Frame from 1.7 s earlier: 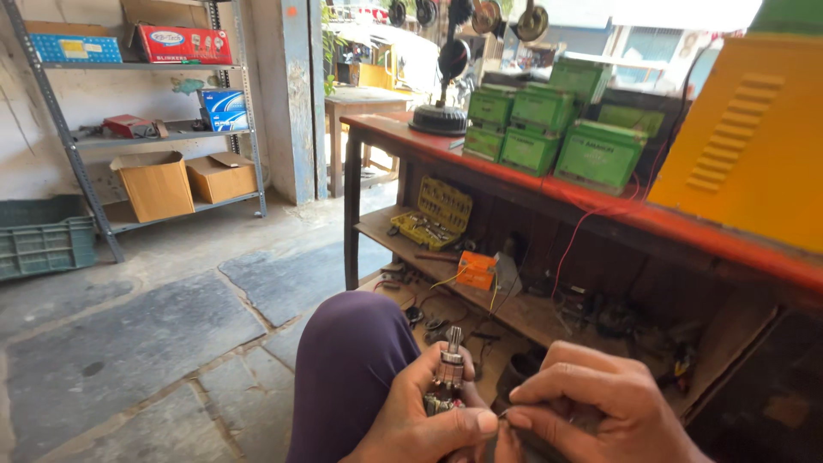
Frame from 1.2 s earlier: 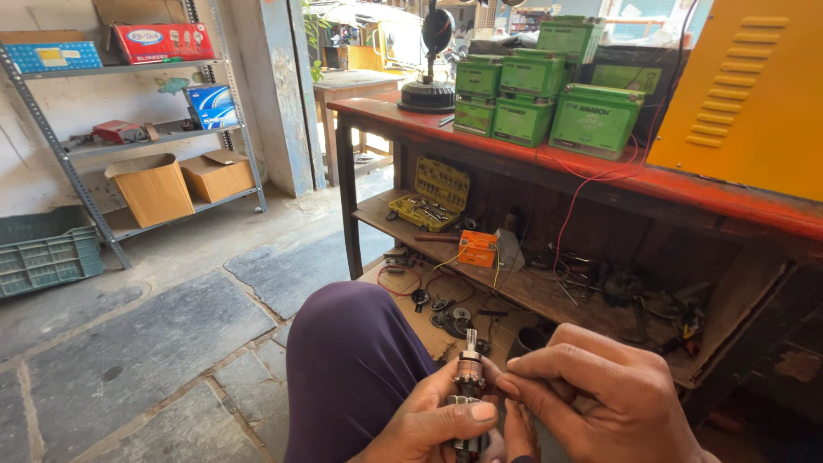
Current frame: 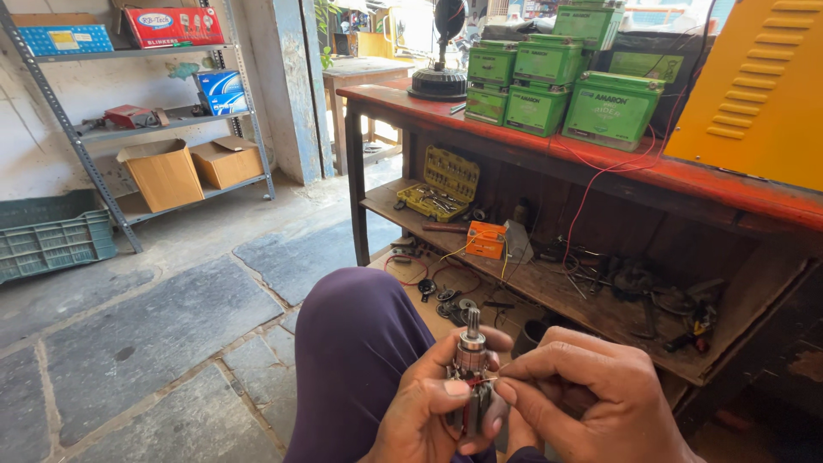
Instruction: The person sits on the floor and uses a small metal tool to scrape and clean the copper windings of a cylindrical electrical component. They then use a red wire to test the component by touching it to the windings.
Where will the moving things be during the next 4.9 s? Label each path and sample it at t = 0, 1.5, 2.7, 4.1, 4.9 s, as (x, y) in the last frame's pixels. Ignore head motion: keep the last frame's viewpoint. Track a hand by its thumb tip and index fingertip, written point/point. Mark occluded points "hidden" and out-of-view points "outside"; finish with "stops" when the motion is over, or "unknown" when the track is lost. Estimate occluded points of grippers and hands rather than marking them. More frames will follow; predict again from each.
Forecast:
cylindrical motor armature with copper windings: (471, 381) (470, 381) (472, 400) (469, 411) (483, 392)
small thin metal scraping tool: (487, 379) hidden hidden hidden (524, 380)
left hand: (458, 387)/(494, 345) (469, 395)/(472, 359) (455, 387)/(488, 356) (479, 427)/(476, 380) (476, 392)/(499, 354)
right hand: (506, 392)/(507, 379) (505, 432)/(491, 398) (490, 460)/(491, 432) (538, 428)/(544, 412) (550, 363)/(540, 387)

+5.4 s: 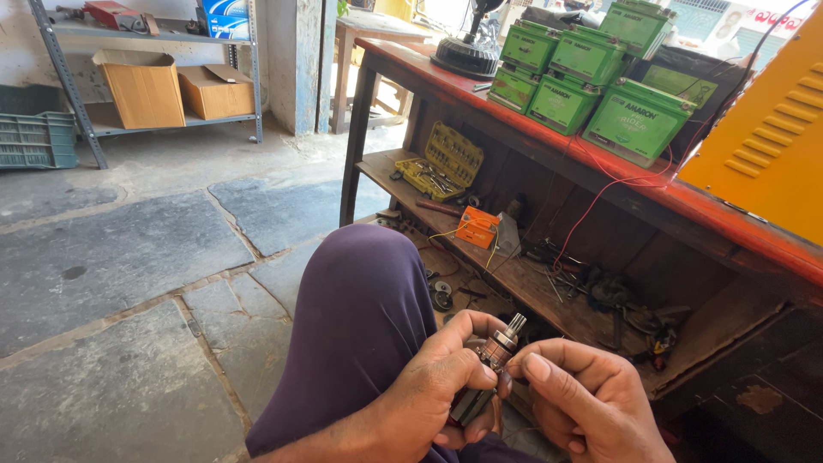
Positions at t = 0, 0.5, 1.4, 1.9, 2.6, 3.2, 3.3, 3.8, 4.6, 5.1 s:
small thin metal scraping tool: hidden hidden hidden hidden hidden hidden (520, 372) (498, 372) hidden hidden
left hand: (483, 370)/(502, 337) (479, 367)/(500, 338) (484, 385)/(498, 343) (478, 381)/(494, 342) (475, 392)/(495, 347) (476, 386)/(489, 355) (478, 387)/(491, 357) (479, 377)/(487, 339) (463, 368)/(490, 342) (462, 327)/(498, 331)
right hand: (546, 357)/(519, 369) (511, 403)/(502, 381) (505, 407)/(510, 384) (508, 404)/(509, 380) (503, 410)/(508, 391) (517, 383)/(531, 369) (524, 380)/(538, 366) (524, 387)/(517, 376) (503, 415)/(494, 390) (517, 398)/(506, 376)

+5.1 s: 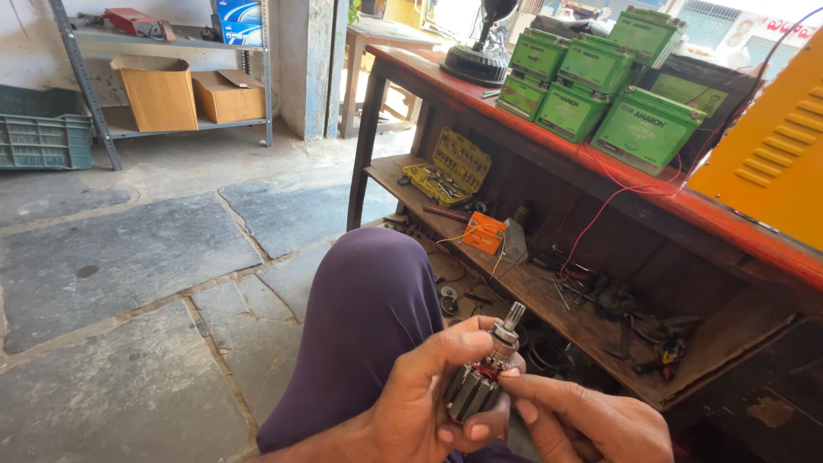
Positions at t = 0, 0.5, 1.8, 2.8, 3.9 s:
small thin metal scraping tool: hidden (507, 357) (505, 384) (510, 368) hidden
left hand: (471, 331)/(506, 334) (472, 322)/(523, 340) (469, 339)/(517, 359) (476, 317)/(511, 319) (446, 295)/(494, 315)
right hand: (525, 402)/(514, 379) (531, 377)/(520, 356) (533, 397)/(527, 379) (537, 379)/(534, 362) (477, 431)/(485, 426)

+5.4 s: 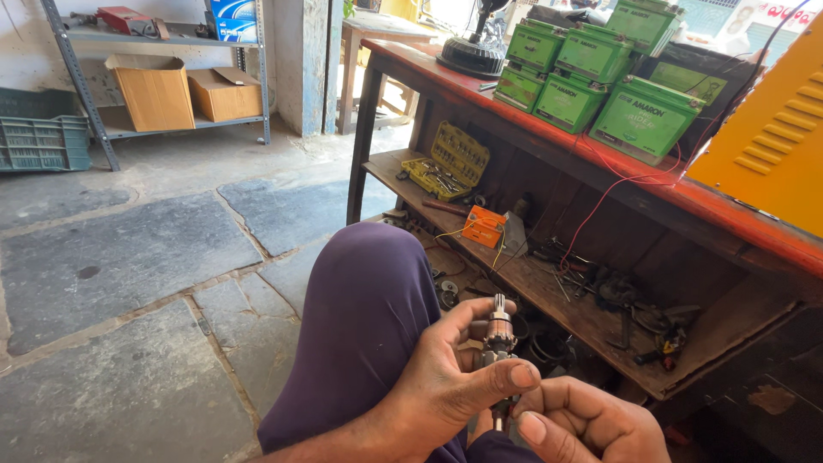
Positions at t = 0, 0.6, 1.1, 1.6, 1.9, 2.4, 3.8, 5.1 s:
cylindrical motor armature with copper windings: (499, 363) (501, 383) (501, 381) (498, 382) (501, 384) (512, 372) (500, 377) (480, 345)
small thin metal scraping tool: hidden hidden (508, 359) (507, 358) (509, 362) hidden (525, 382) hidden
left hand: (524, 366)/(507, 310) (508, 335)/(522, 372) (499, 319)/(524, 382) (497, 318)/(524, 380) (500, 324)/(520, 378) (523, 358)/(539, 319) (482, 328)/(521, 341) (449, 290)/(484, 302)
right hand: (531, 420)/(532, 407) (520, 381)/(522, 366) (518, 365)/(519, 351) (515, 360)/(515, 345) (519, 362)/(518, 345) (535, 362)/(540, 346) (542, 380)/(552, 374) (496, 417)/(511, 400)

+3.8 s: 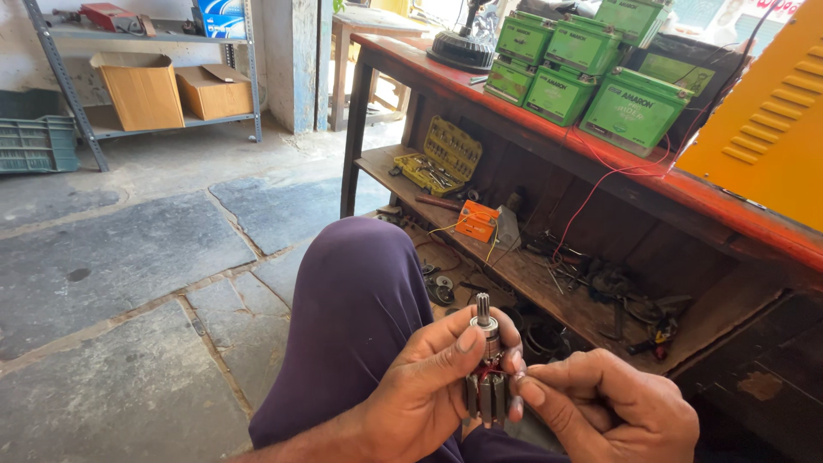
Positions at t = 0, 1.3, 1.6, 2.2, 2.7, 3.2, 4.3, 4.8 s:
cylindrical motor armature with copper windings: (486, 373) (466, 341) (478, 335) (480, 346) (493, 369) (494, 372) (507, 369) (511, 374)
small thin metal scraping tool: (512, 377) hidden hidden hidden hidden hidden (516, 360) (524, 382)
left hand: (467, 325)/(507, 336) (435, 287)/(470, 298) (459, 308)/(498, 285) (512, 350)/(502, 304) (509, 331)/(505, 368) (509, 341)/(522, 347) (510, 379)/(532, 319) (500, 414)/(534, 322)
right hand: (529, 375)/(539, 369) (484, 413)/(500, 396) (504, 396)/(516, 383) (516, 416)/(510, 403) (520, 396)/(521, 377) (522, 376)/(528, 363) (525, 373)/(535, 357) (528, 389)/(544, 372)

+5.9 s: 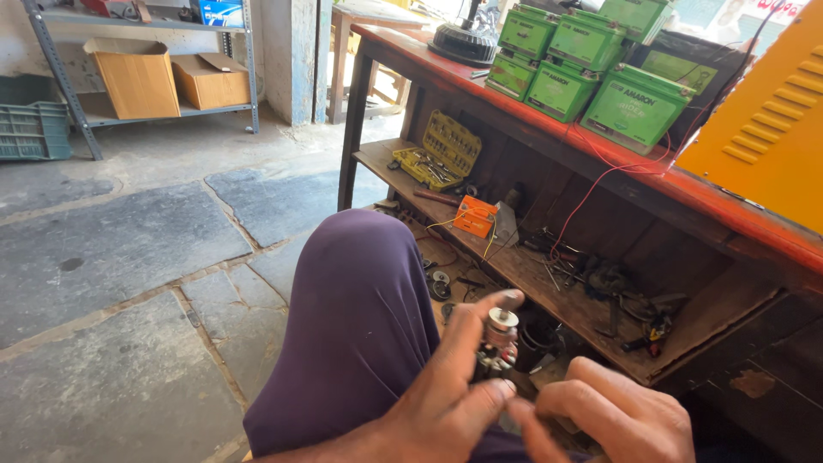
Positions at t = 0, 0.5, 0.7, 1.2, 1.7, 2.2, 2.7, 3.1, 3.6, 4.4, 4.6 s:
cylindrical motor armature with copper windings: (495, 352) (454, 316) (451, 319) (456, 323) (458, 324) (456, 323) (479, 316) (625, 218) (574, 247) (607, 267) (607, 271)
left hand: (498, 392)/(510, 302) (449, 303)/(471, 278) (447, 308)/(465, 282) (452, 310)/(467, 287) (458, 309)/(473, 288) (453, 307)/(468, 287) (484, 303)/(499, 271) (616, 205)/(638, 174) (563, 226)/(587, 209) (634, 232)/(624, 264) (642, 238)/(629, 269)
right hand: (515, 409)/(548, 417) (527, 460)/(528, 430) (509, 399)/(480, 360) (488, 397)/(491, 354) (486, 375)/(478, 339) (503, 356)/(495, 336) (516, 340)/(517, 331) (650, 281)/(652, 262) (603, 296)/(597, 285) (641, 299)/(635, 287) (637, 291)/(637, 278)

